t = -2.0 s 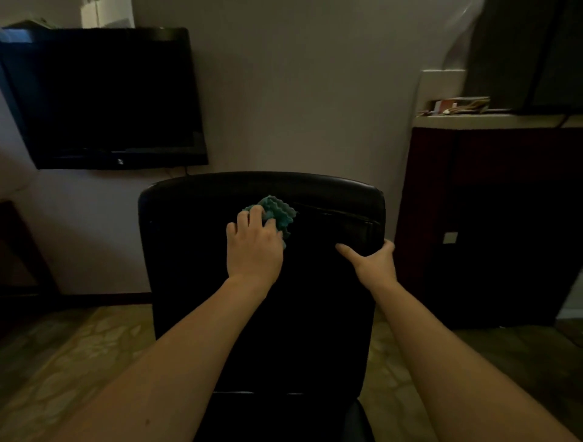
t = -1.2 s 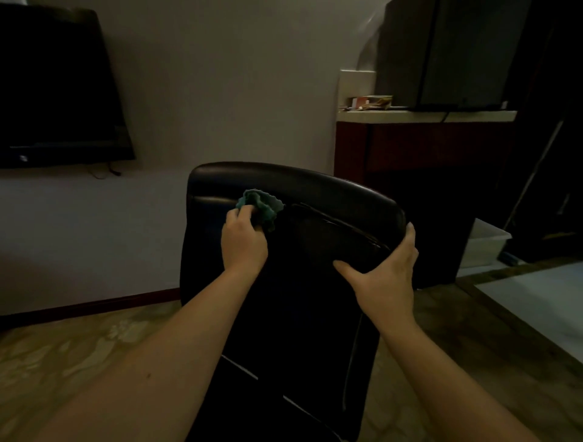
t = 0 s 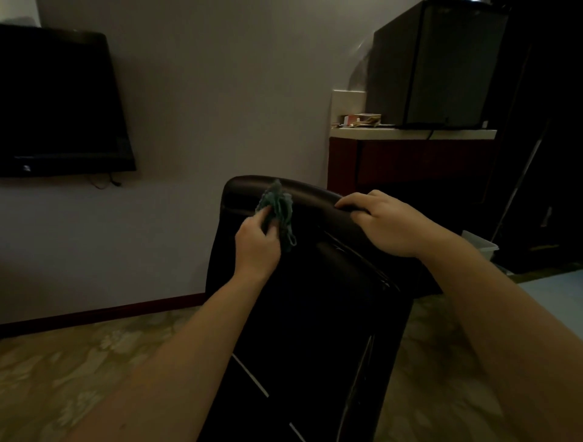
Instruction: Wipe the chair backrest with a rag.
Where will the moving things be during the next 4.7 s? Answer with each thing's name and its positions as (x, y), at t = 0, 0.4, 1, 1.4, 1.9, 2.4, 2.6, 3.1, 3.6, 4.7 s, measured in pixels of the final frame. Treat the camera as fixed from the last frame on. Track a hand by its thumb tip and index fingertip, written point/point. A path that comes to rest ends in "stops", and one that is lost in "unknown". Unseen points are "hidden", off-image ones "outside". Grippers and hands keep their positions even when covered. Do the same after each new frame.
teal cleaning rag: (277, 209) (297, 218) (290, 218) (305, 225) (304, 223) (303, 223) (306, 224) (313, 227) (314, 228) (334, 239)
left hand: (274, 218)/(280, 213) (295, 236)/(296, 217) (286, 227)/(288, 215) (299, 233)/(300, 222) (295, 223)/(297, 219) (294, 228)/(296, 224) (301, 228)/(303, 225) (308, 229)/(311, 226) (309, 229)/(312, 225) (328, 243)/(331, 234)
right hand: (349, 208)/(334, 201) (352, 208)/(334, 204) (355, 211)/(345, 190) (356, 208)/(345, 188) (355, 210)/(343, 190) (355, 209)/(344, 189) (355, 209)/(344, 191) (355, 213)/(340, 202) (360, 213)/(345, 210) (360, 213)/(342, 209)

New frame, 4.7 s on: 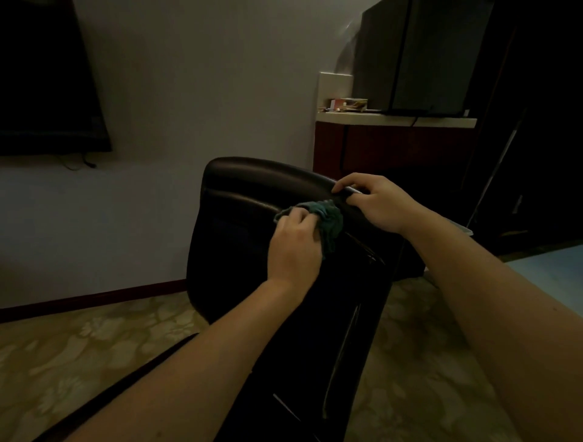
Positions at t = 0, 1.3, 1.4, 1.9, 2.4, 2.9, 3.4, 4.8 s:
teal cleaning rag: (321, 221) (330, 226) (329, 223) (327, 224) (354, 243) (355, 242) (354, 250) (352, 320)
black leather swivel chair: (278, 297) (280, 297) (280, 296) (282, 298) (281, 299) (292, 304) (301, 313) (296, 358)
left hand: (314, 224)/(317, 217) (322, 228)/(324, 222) (320, 227)/(323, 220) (320, 227)/(322, 218) (346, 246)/(347, 236) (348, 248)/(349, 236) (346, 255)/(349, 240) (343, 329)/(347, 314)
right hand: (346, 196)/(329, 191) (344, 191)/(328, 184) (345, 191)/(329, 184) (345, 191)/(329, 184) (360, 194)/(344, 179) (380, 212)/(360, 205) (383, 212)/(363, 207) (395, 288)/(392, 263)

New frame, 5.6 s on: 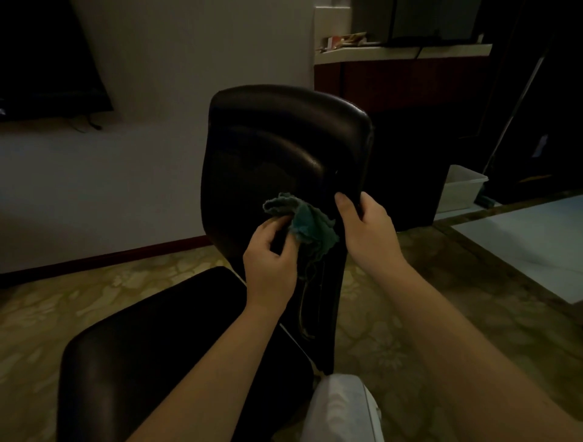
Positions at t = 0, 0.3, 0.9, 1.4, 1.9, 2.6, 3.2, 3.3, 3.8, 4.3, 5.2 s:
teal cleaning rag: (308, 226) (308, 233) (326, 230) (321, 231) (310, 274) (312, 266) (309, 276) (315, 257) (312, 269) (303, 298) (318, 269)
left hand: (297, 228)/(291, 211) (299, 237)/(294, 222) (325, 230)/(317, 224) (314, 228)/(311, 218) (296, 272)/(295, 264) (295, 262)/(299, 254) (293, 273)/(296, 266) (298, 252)/(302, 243) (296, 264)/(298, 258) (291, 294)/(293, 290) (304, 267)/(298, 265)
right hand: (341, 192)/(340, 199) (342, 194)/(337, 208) (342, 193)/(336, 206) (342, 193)/(337, 207) (342, 192)/(335, 205) (342, 191)/(336, 207) (341, 191)/(337, 210) (341, 192)/(339, 210) (341, 191)/(337, 210) (322, 209)/(335, 208) (311, 211)/(332, 200)

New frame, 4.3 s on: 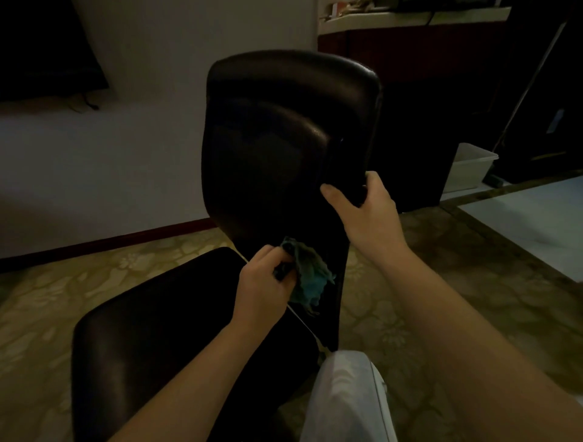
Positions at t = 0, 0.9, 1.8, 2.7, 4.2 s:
teal cleaning rag: (308, 274) (323, 245) (313, 277) (312, 289) (308, 285)
left hand: (295, 270)/(297, 267) (309, 243)/(303, 240) (297, 282)/(292, 278) (296, 293)/(292, 291) (292, 289)/(291, 284)
right hand: (327, 181)/(341, 181) (316, 184)/(338, 173) (317, 187)/(339, 182) (318, 186)/(339, 182) (301, 242)/(335, 222)

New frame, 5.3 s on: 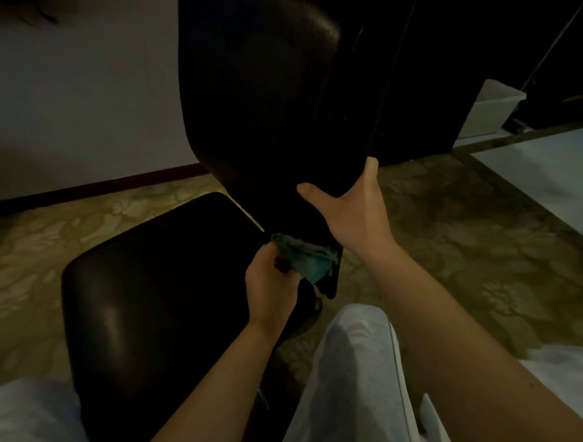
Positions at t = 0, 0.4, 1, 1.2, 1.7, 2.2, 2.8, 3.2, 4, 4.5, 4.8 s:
teal cleaning rag: (307, 257) (308, 276) (312, 272) (312, 269) (313, 266) (328, 269) (307, 269) (273, 205) (342, 147) (342, 169) (343, 165)
black leather swivel chair: (268, 143) (269, 145) (269, 148) (266, 152) (258, 151) (258, 148) (261, 145) (264, 134) (262, 131) (269, 130) (269, 130)
left hand: (294, 262)/(299, 257) (296, 274)/(298, 273) (293, 275)/(294, 278) (292, 270)/(294, 275) (287, 267)/(288, 272) (309, 273)/(310, 275) (284, 267)/(284, 267) (276, 177)/(255, 164) (341, 113)/(327, 107) (339, 137)/(324, 138) (340, 129)/(325, 130)
right hand: (298, 182)/(341, 164) (298, 183)/(340, 164) (298, 183)/(341, 165) (298, 182)/(340, 164) (300, 178)/(339, 159) (299, 178)/(338, 159) (299, 178)/(339, 160) (299, 181)/(343, 159) (363, 150)/(337, 144) (364, 147)/(340, 151) (364, 145)/(339, 146)

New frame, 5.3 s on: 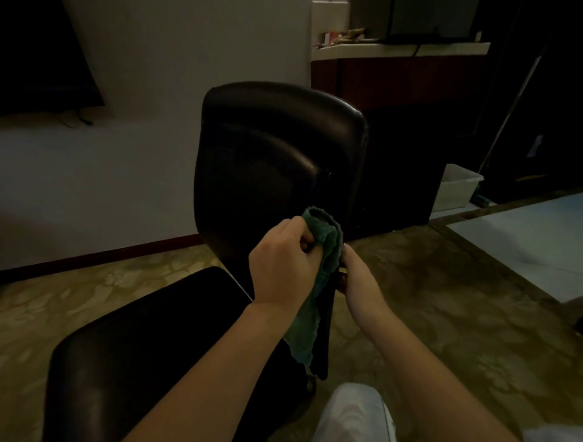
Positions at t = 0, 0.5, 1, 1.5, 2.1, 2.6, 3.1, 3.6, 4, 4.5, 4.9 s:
teal cleaning rag: (320, 272) (316, 294) (321, 284) (322, 285) (320, 297) (319, 263) (312, 270) (309, 287) (310, 287) (313, 277) (318, 269)
left hand: (318, 243)/(308, 246) (313, 279)/(305, 271) (321, 248)/(310, 247) (315, 253)/(308, 255) (318, 266)/(308, 264) (324, 250)/(313, 246) (317, 198)/(309, 160) (322, 204)/(314, 149) (322, 203)/(313, 151) (318, 228)/(311, 150) (321, 230)/(311, 149)
right hand: (336, 244)/(316, 245) (335, 248)/(317, 248) (345, 246)/(324, 247) (350, 255)/(324, 252) (342, 276)/(340, 250) (287, 290)/(317, 256) (305, 272)/(326, 244) (311, 288)/(317, 263) (315, 289)/(314, 266) (315, 278)/(318, 253) (324, 271)/(328, 247)

